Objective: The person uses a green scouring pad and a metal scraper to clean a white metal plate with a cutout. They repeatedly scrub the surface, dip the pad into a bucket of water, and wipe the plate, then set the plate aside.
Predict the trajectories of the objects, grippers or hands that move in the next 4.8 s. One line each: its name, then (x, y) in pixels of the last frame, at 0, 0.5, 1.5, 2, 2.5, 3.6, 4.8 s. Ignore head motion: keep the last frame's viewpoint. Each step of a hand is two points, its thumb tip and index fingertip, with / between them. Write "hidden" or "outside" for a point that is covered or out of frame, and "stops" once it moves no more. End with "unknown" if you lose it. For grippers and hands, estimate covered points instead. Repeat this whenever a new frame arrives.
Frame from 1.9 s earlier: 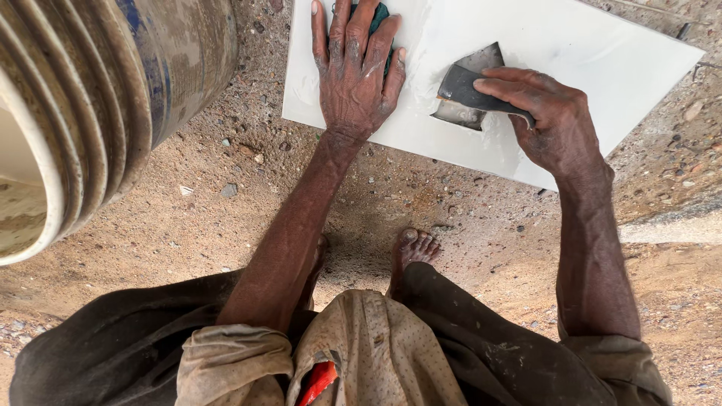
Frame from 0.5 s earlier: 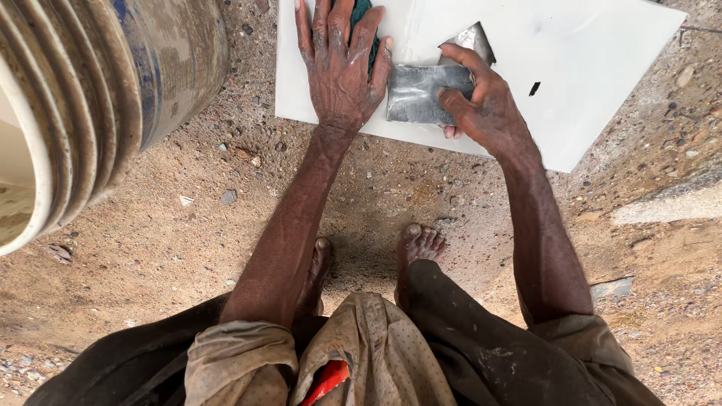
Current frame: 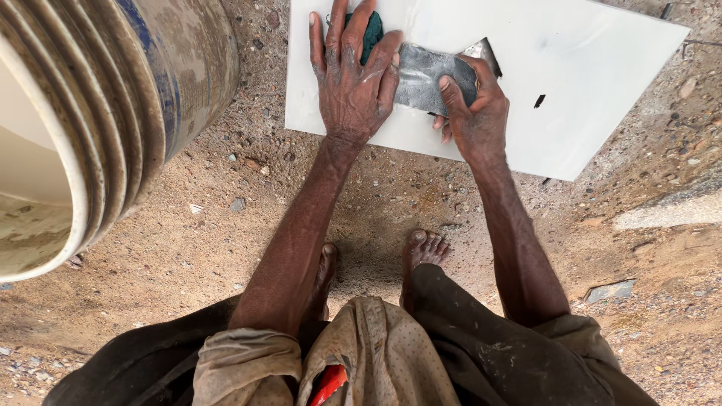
green scouring pad: (368, 36) (376, 46) (383, 61) (383, 60) (385, 58) (380, 52) (385, 48)
dark gray sandpaper sheet (scraper): (434, 79) (434, 93) (419, 116) (423, 113) (419, 115) (416, 119) (486, 89)
left hand: (398, 55)/(397, 35) (412, 90)/(386, 91) (400, 110)/(379, 118) (401, 106)/(381, 113) (399, 104)/(380, 111) (410, 112)/(379, 100) (408, 95)/(396, 88)
right hand: (442, 84)/(453, 68) (474, 65)/(471, 64) (454, 67)/(452, 73) (456, 63)/(457, 70) (461, 65)/(455, 66) (442, 117)/(459, 108) (493, 104)/(489, 68)

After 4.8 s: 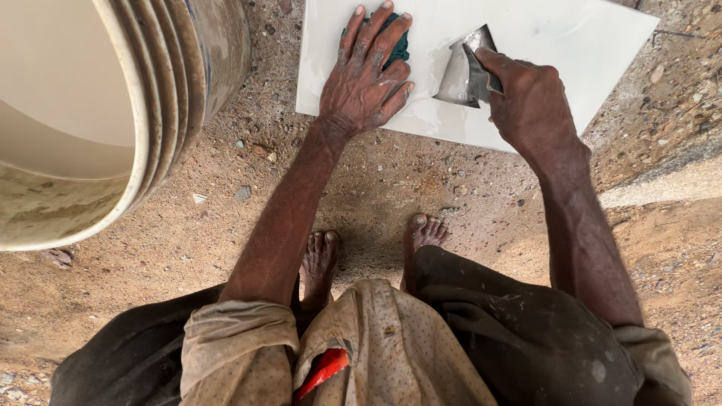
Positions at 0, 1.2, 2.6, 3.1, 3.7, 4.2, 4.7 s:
green scouring pad: (386, 38) (389, 39) (393, 40) (393, 39) (392, 42) (380, 30) (377, 124)
dark gray sandpaper sheet (scraper): (481, 77) (479, 72) (516, 52) (510, 61) (532, 57) (409, 190) (454, 176)
left hand: (408, 83)/(396, 77) (407, 83)/(397, 75) (406, 82)/(397, 75) (407, 82)/(398, 72) (406, 80)/(398, 72) (379, 50)/(392, 43) (387, 109)/(388, 110)
right hand: (488, 91)/(484, 56) (504, 71)/(475, 50) (527, 58)/(508, 43) (528, 66)/(509, 55) (550, 64)/(544, 38) (421, 197)/(413, 183) (467, 184)/(466, 165)

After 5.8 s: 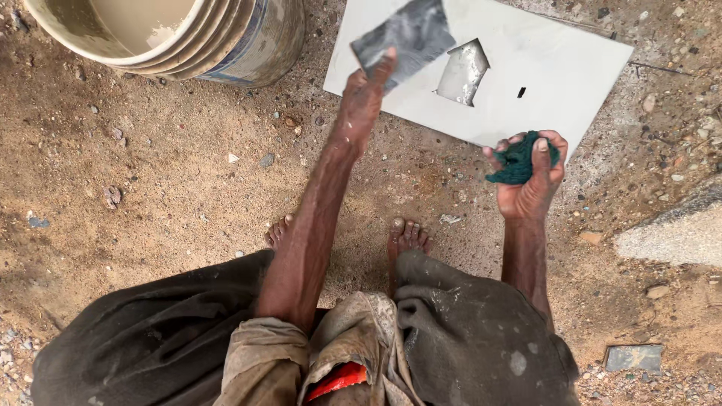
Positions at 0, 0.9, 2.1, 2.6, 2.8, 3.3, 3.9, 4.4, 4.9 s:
white metal plate with cutout: (472, 70) (485, 62) (479, 56) (492, 79) (487, 60) (482, 61) (476, 81) stops
green scouring pad: (521, 159) (583, 164) outside outside outside outside (490, 120) (470, 72) (463, 14)
dark gray sandpaper sheet (scraper): (404, 41) outside (403, 13) (413, 31) (414, 31) (396, 26) (349, 38) (335, 42) (339, 44)
left hand: (394, 61)/(397, 65) (308, 4)/(304, 17) (386, 34)/(422, 26) (400, 49)/(443, 54) (400, 52)/(445, 54) (385, 54)/(422, 55) (344, 70)/(369, 59) (337, 74)/(362, 72) (339, 77)/(355, 78)
right hand: (538, 150)/(539, 143) (585, 144)/(603, 144) outside outside outside outside (485, 128)/(500, 102) (454, 83)/(466, 44) (444, 34)/outside

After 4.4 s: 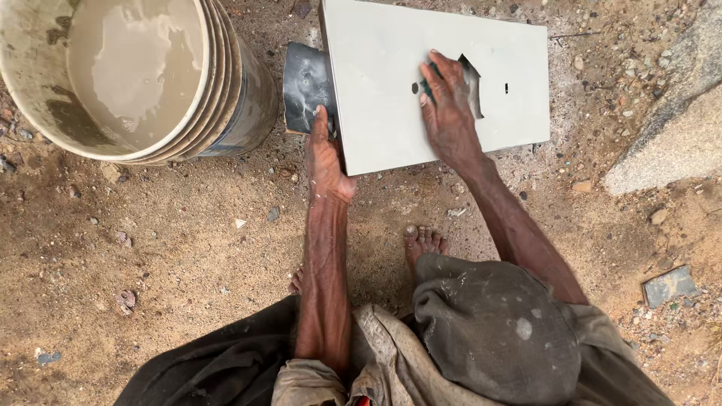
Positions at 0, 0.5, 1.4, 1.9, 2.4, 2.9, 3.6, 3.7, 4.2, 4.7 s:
white metal plate with cutout: (438, 83) (437, 88) (437, 98) (430, 93) (430, 97) (422, 101) (419, 103) (415, 104) (414, 104) (408, 107)
green scouring pad: (429, 81) (407, 39) (491, 12) (443, 108) (382, 122) (489, 125) (501, 90) (465, 78) (479, 33) (538, 34)
dark gray sandpaper sheet (scraper): (309, 90) (311, 92) (303, 100) (298, 99) (291, 102) (285, 103) (281, 105) (278, 106) (277, 110) (273, 112)
left hand: (320, 114)/(337, 109) (321, 117)/(330, 117) (321, 119)/(335, 130) (313, 122)/(317, 123) (306, 124)/(312, 123) (304, 124)/(301, 125) (300, 127)/(302, 130) (297, 128)/(302, 132) (293, 131)/(294, 135) (289, 134)/(292, 132)
right hand: (418, 93)/(418, 60) (397, 58)/(397, 24) (484, 6)/outside (430, 119)/(435, 91) (371, 142)/(373, 110) (481, 129)/(484, 115) (492, 93)/(497, 73) (467, 89)/(473, 66) (468, 47)/(473, 22) (525, 33)/(538, 21)

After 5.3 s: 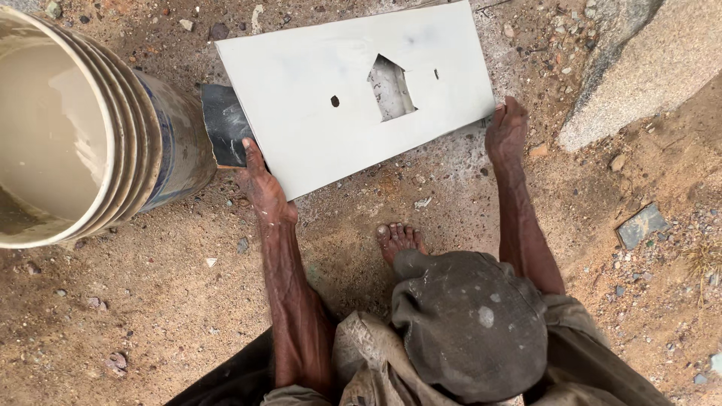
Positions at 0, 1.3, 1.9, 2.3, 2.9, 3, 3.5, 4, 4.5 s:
white metal plate with cutout: (363, 95) (359, 86) (369, 113) (372, 108) (371, 110) (370, 111) (361, 112) (360, 120) (357, 117)
green scouring pad: hidden (174, 105) (409, 130) (488, 99) (499, 163) (496, 165) (460, 174) (412, 183) (338, 223)
dark gray sandpaper sheet (scraper): (226, 126) (287, 88) (241, 120) (225, 129) (219, 125) (219, 124) (212, 127) (232, 149) (342, 179)
left hand: (247, 146)/(260, 144) (300, 96)/(325, 88) (254, 134)/(270, 127) (238, 143)/(254, 128) (241, 145)/(257, 131) (244, 145)/(260, 133) (230, 134)/(233, 145) (248, 159)/(249, 153) (340, 196)/(343, 195)
right hand: (503, 98)/(498, 98) (173, 86)/(230, 105) (405, 137)/(401, 122) (486, 109)/(496, 76) (530, 145)/(506, 132) (529, 149)/(505, 138) (486, 155)/(466, 150) (427, 163)/(410, 157) (379, 167)/(366, 160)

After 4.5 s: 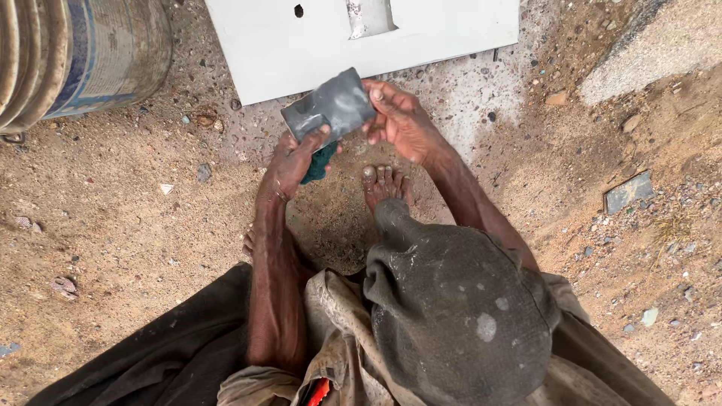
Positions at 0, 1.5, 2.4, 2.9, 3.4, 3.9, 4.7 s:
green scouring pad: (319, 160) (320, 166) (327, 157) (331, 157) (331, 151) (321, 142) (239, 106)
dark gray sandpaper sheet (scraper): (328, 108) (462, 45) (485, 33) (485, 34) (474, 37) (463, 68) (427, 71)
left hand: (323, 130)/(327, 129) (331, 140)/(335, 147) (340, 134)/(344, 139) (345, 132)/(348, 141) (346, 126)/(349, 135) (333, 112)/(335, 117) (244, 102)/(245, 90)
right hand: (374, 99)/(359, 89) (433, 49)/(487, 30) (445, 37)/(499, 20) (445, 41)/(498, 25) (448, 42)/(500, 23) (459, 103)/(446, 66) (445, 108)/(407, 75)

